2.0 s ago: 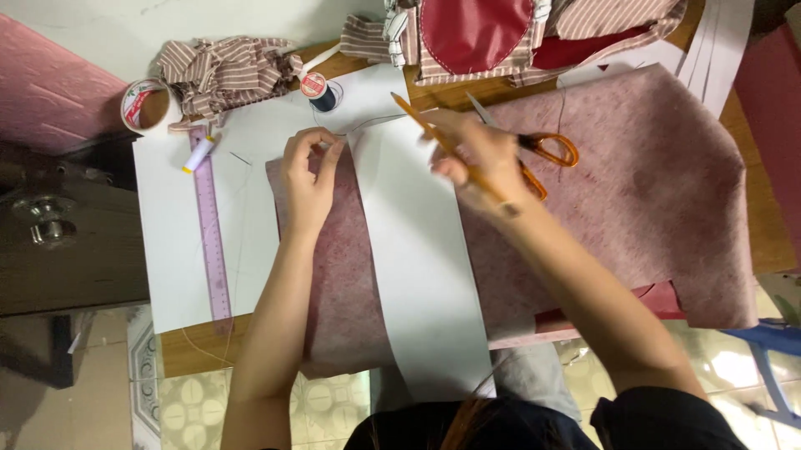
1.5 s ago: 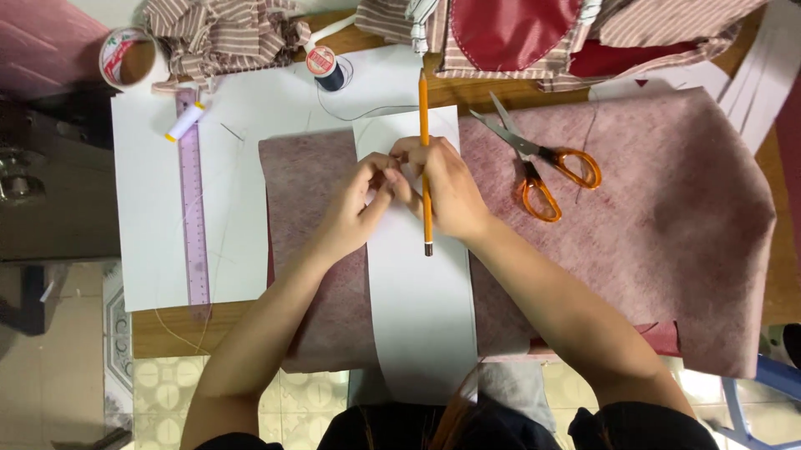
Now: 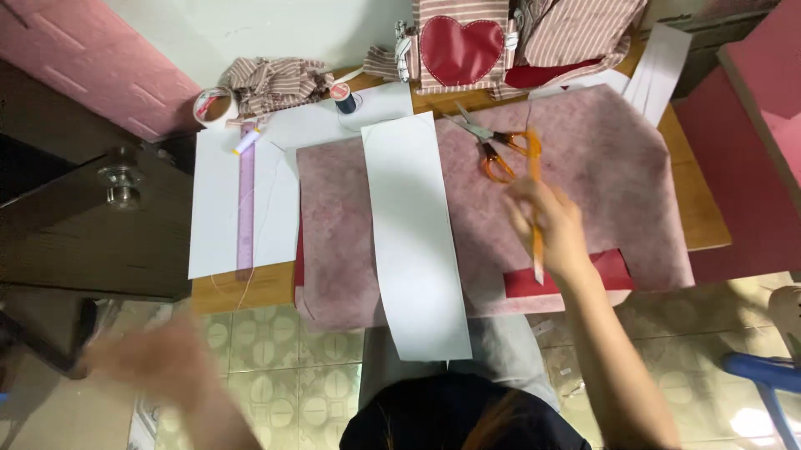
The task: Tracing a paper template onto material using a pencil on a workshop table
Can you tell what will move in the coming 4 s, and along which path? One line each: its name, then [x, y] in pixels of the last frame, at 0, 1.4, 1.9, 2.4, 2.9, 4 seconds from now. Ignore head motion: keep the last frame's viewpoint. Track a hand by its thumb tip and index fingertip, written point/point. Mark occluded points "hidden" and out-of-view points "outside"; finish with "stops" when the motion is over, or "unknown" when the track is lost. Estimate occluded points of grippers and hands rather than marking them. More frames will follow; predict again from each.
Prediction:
orange pencil: [536, 206] [530, 320] [450, 135] [455, 147] [451, 151] [487, 169]
white paper template: [413, 235] [420, 238] [437, 235] [438, 236] [436, 232] [461, 242]
left hand: [147, 349]/[127, 346] [394, 366]/[376, 337] [409, 268]/[408, 258] [382, 283]/[375, 274] [411, 267]/[408, 234] [441, 288]/[433, 247]
right hand: [509, 199]/[506, 191] [507, 320]/[491, 304] [435, 114]/[422, 130] [417, 128]/[427, 153] [412, 132]/[411, 148] [494, 144]/[468, 155]

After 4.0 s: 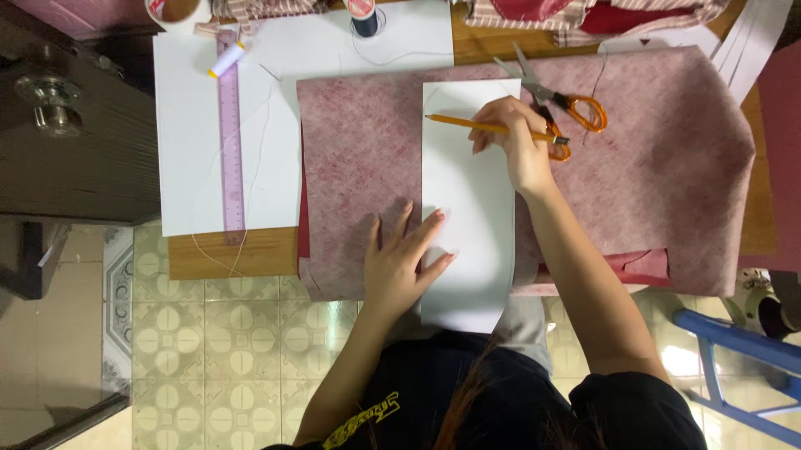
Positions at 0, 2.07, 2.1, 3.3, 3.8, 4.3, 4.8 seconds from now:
orange pencil: [497, 129] [493, 121] [494, 119] [532, 131] [515, 114] [512, 123] [492, 129]
right hand: [505, 102]/[476, 114] [505, 92]/[471, 116] [507, 90]/[471, 117] [486, 104]/[503, 132] [491, 81]/[471, 116] [451, 121]/[475, 129] [449, 121]/[459, 125]

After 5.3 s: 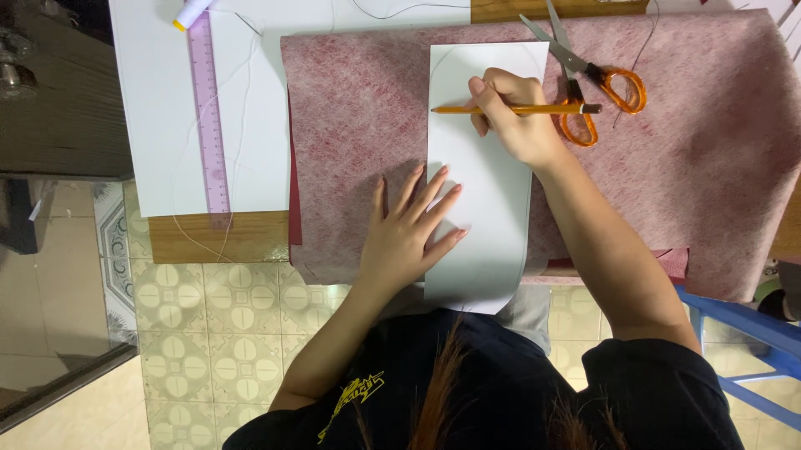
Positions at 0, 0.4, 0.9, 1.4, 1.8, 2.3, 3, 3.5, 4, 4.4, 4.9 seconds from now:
orange pencil: [516, 110] [515, 111] [516, 106] [504, 85] [515, 90] [514, 90] [515, 93] [514, 90] [512, 92] stops
right hand: [475, 81]/[479, 119] [476, 83]/[472, 119] [478, 76]/[480, 103] [494, 60]/[478, 61] [500, 54]/[495, 89] [503, 55]/[487, 89] [499, 57]/[490, 98] [503, 55]/[490, 89] [497, 57]/[487, 92] [497, 59]/[490, 99] [494, 63]/[488, 100]

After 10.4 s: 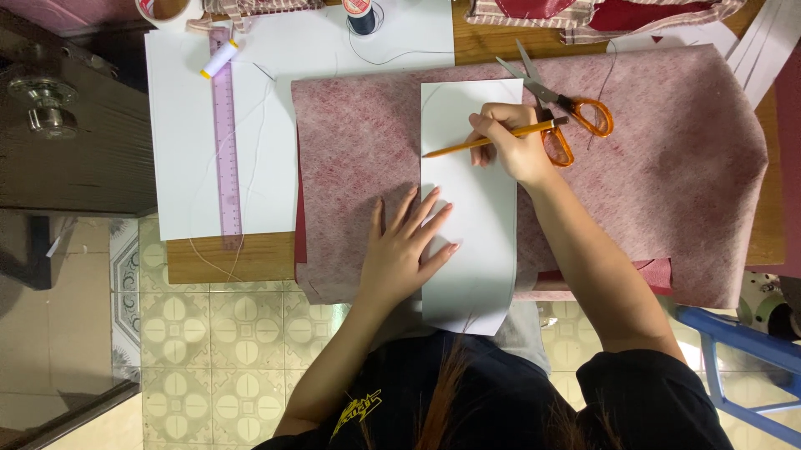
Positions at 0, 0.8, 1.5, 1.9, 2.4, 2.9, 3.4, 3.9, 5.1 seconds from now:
orange pencil: [494, 139] [497, 121] [494, 122] [497, 122] [495, 125] [496, 128] [495, 126] [505, 123] [494, 137]
right hand: [471, 117]/[477, 146] [486, 92]/[476, 121] [480, 96]/[476, 126] [484, 95]/[473, 120] [480, 95]/[472, 125] [479, 100]/[472, 130] [479, 99]/[472, 131] [490, 96]/[493, 119] [492, 112]/[489, 143]

